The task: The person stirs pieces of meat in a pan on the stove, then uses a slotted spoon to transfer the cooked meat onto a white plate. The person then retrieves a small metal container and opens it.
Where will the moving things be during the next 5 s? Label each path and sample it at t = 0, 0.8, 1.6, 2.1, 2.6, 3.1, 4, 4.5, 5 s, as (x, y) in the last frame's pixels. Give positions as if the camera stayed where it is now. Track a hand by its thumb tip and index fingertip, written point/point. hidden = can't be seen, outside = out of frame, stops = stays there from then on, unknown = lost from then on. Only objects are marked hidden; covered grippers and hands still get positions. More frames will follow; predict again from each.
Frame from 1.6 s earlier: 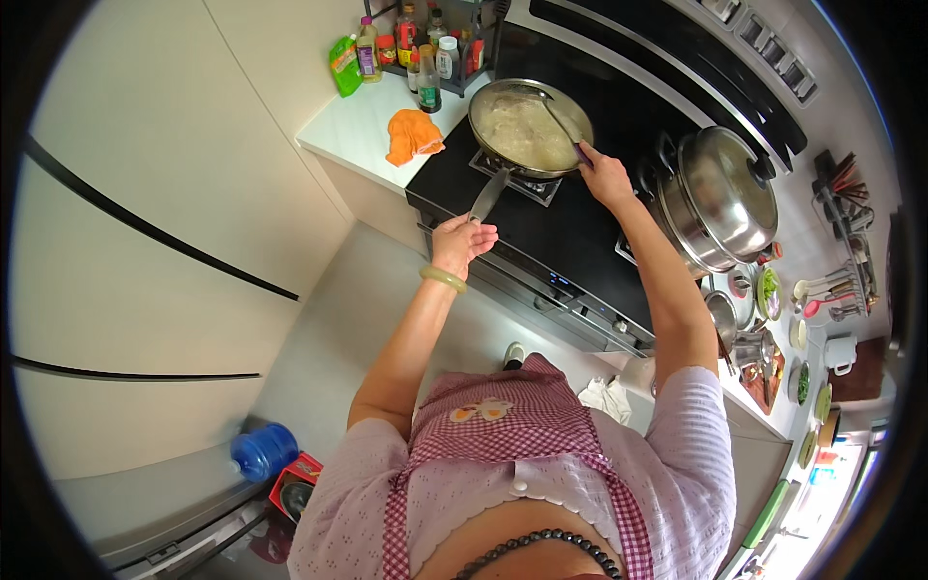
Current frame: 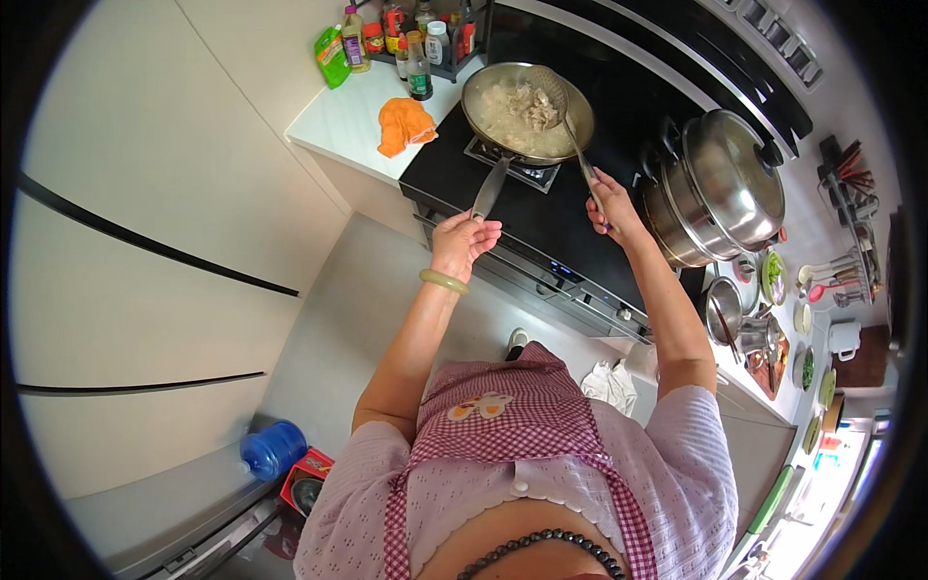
metal slotted spoon with purple handle: (568, 128) (561, 147) (558, 124) (562, 120) (552, 144) (570, 130) (588, 141) (542, 153) (562, 128)
right hand: (592, 181)/(590, 169) (599, 174)/(603, 188) (586, 179)/(589, 161) (588, 160)/(581, 157) (598, 178)/(582, 179) (610, 187)/(606, 172) (614, 178)/(615, 170) (587, 170)/(592, 182) (592, 180)/(593, 163)

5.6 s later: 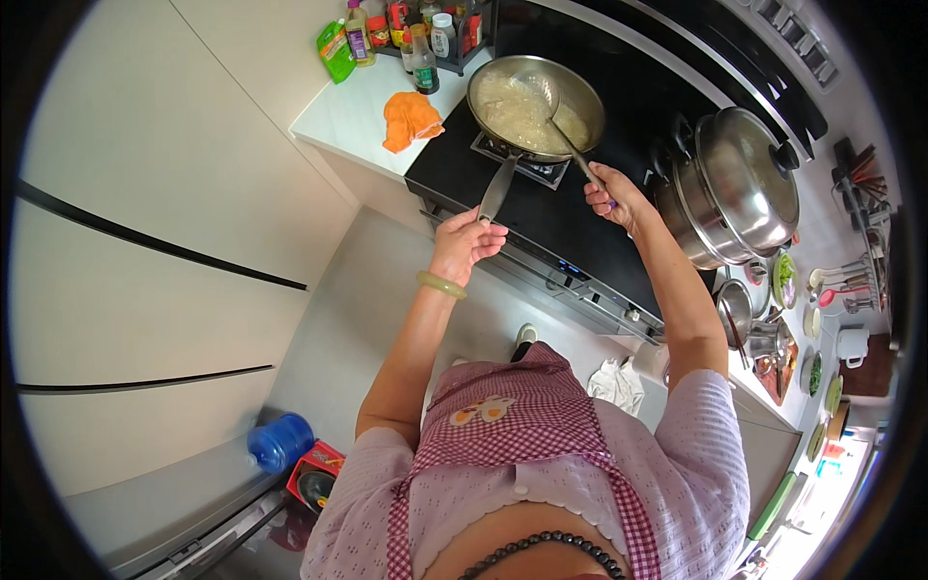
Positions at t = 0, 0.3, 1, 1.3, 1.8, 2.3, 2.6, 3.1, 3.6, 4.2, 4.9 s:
metal slotted spoon with purple handle: (557, 128) (550, 150) (573, 130) (552, 142) (602, 120) (550, 149) (557, 138) (581, 107) (553, 129) (578, 132) (568, 132)
right hand: (593, 165)/(588, 173) (604, 175)/(588, 177) (609, 193)/(608, 172) (589, 202)/(590, 180) (621, 169)/(624, 156) (599, 173)/(597, 184) (600, 178)/(588, 181) (606, 165)/(607, 150) (595, 161)/(591, 168) (615, 191)/(610, 176) (607, 195)/(608, 169)

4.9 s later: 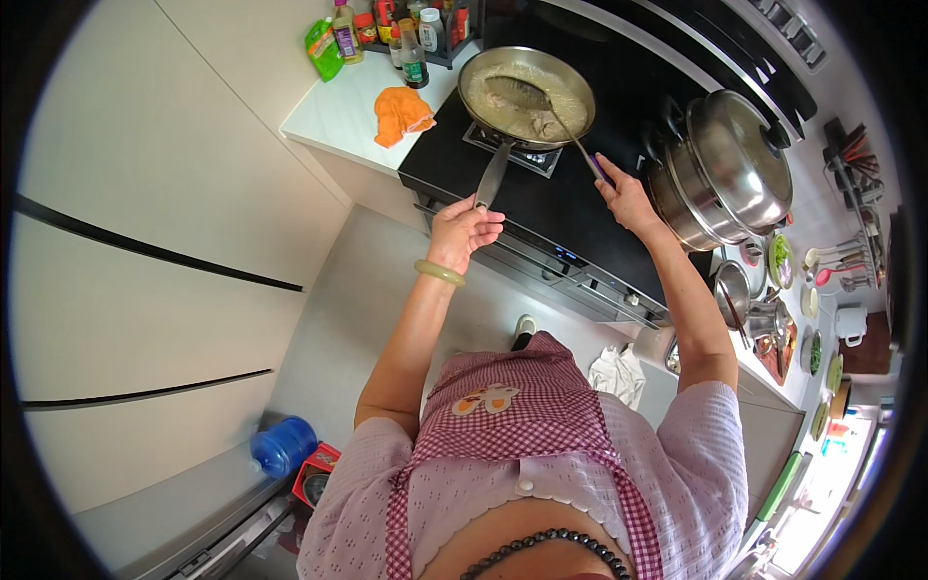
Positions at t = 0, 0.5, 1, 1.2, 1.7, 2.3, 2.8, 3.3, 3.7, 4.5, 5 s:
metal slotted spoon with purple handle: (558, 119) (583, 122) (539, 135) (554, 121) (580, 93) (542, 131) (575, 105) (556, 126) (592, 102) (573, 128) (580, 93)
right hand: (600, 180)/(600, 153) (618, 160)/(615, 156) (586, 155)/(572, 160) (592, 160)/(581, 162) (601, 144)/(602, 130) (593, 153)/(585, 158) (614, 169)/(609, 154) (602, 183)/(601, 159) (616, 153)/(620, 138) (600, 165)/(586, 164) (596, 146)/(593, 136)

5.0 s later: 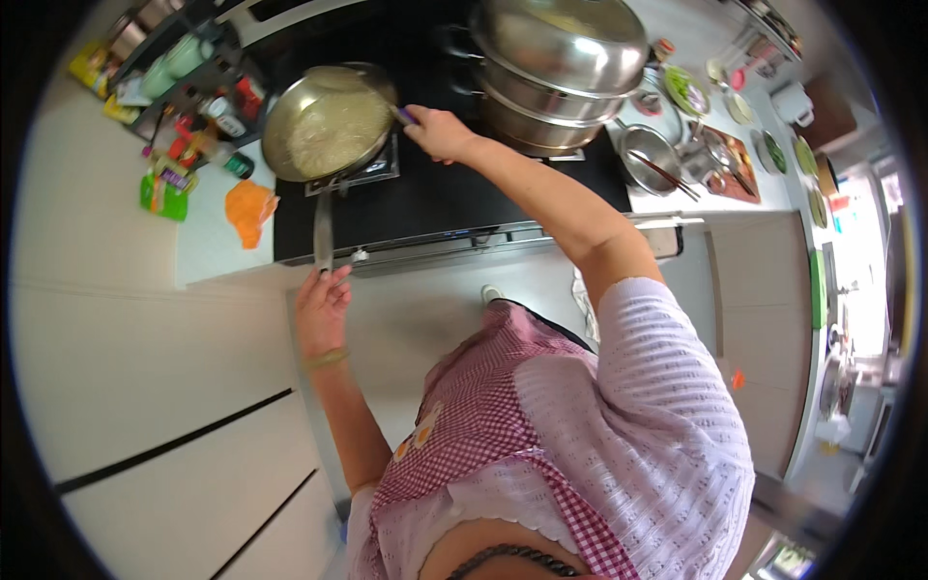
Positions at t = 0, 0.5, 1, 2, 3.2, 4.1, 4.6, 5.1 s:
metal slotted spoon with purple handle: (368, 91) (361, 144) (370, 122) (374, 104) (373, 106) (368, 128) (383, 94) (389, 84)
silver stove knob: (360, 257) (360, 257) (365, 258) (373, 259) (378, 252) (367, 259) (367, 259) hidden
left hand: (329, 272)/(331, 259) (335, 271)/(336, 258) (336, 271)/(334, 255) (362, 258)/(371, 259) (374, 249)/(376, 251) (377, 285)/(383, 279) (331, 249)/(354, 233) (337, 233)/(349, 226)
right hand: (414, 129)/(410, 119) (407, 141)/(401, 157) (428, 144)/(423, 148) (445, 144)/(442, 128) (455, 142)/(453, 126) (443, 159)/(443, 144) (443, 129)/(444, 112) (441, 114)/(441, 100)

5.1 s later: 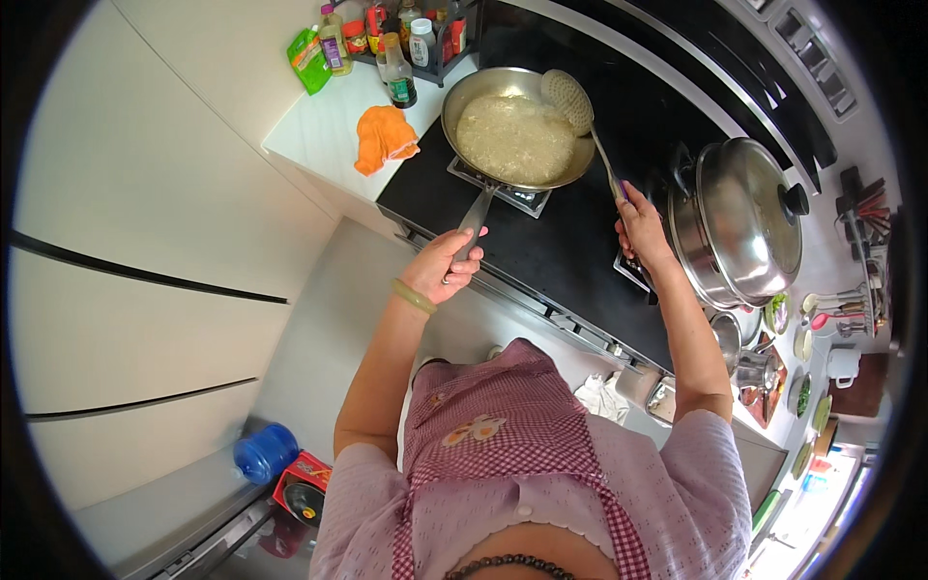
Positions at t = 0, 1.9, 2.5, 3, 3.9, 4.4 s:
metal slotted spoon with purple handle: (594, 138) (541, 154) (548, 159) (588, 138) (527, 163) (553, 142)
right hand: (620, 200)/(622, 184) (569, 212)/(564, 210) (573, 249)/(565, 235) (601, 217)/(616, 190) (561, 223)/(548, 218) (571, 239)/(584, 210)

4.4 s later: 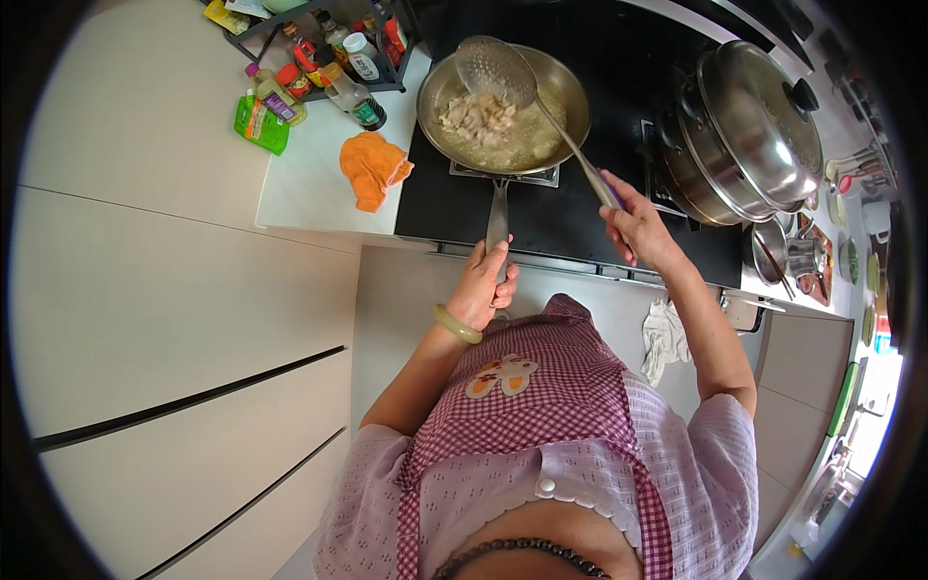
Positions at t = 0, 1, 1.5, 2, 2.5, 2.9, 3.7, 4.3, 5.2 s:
metal slotted spoon with purple handle: (548, 115) (536, 149) (562, 117) (569, 116) (559, 137) (518, 149) (549, 122) (540, 125) (565, 140)
right hand: (605, 210)/(604, 172) (614, 204)/(593, 200) (633, 224)/(627, 182) (636, 208)/(630, 167) (615, 203)/(608, 187) (593, 201)/(569, 197) (611, 228)/(606, 192) (598, 184)/(587, 175) (632, 251)/(626, 210)

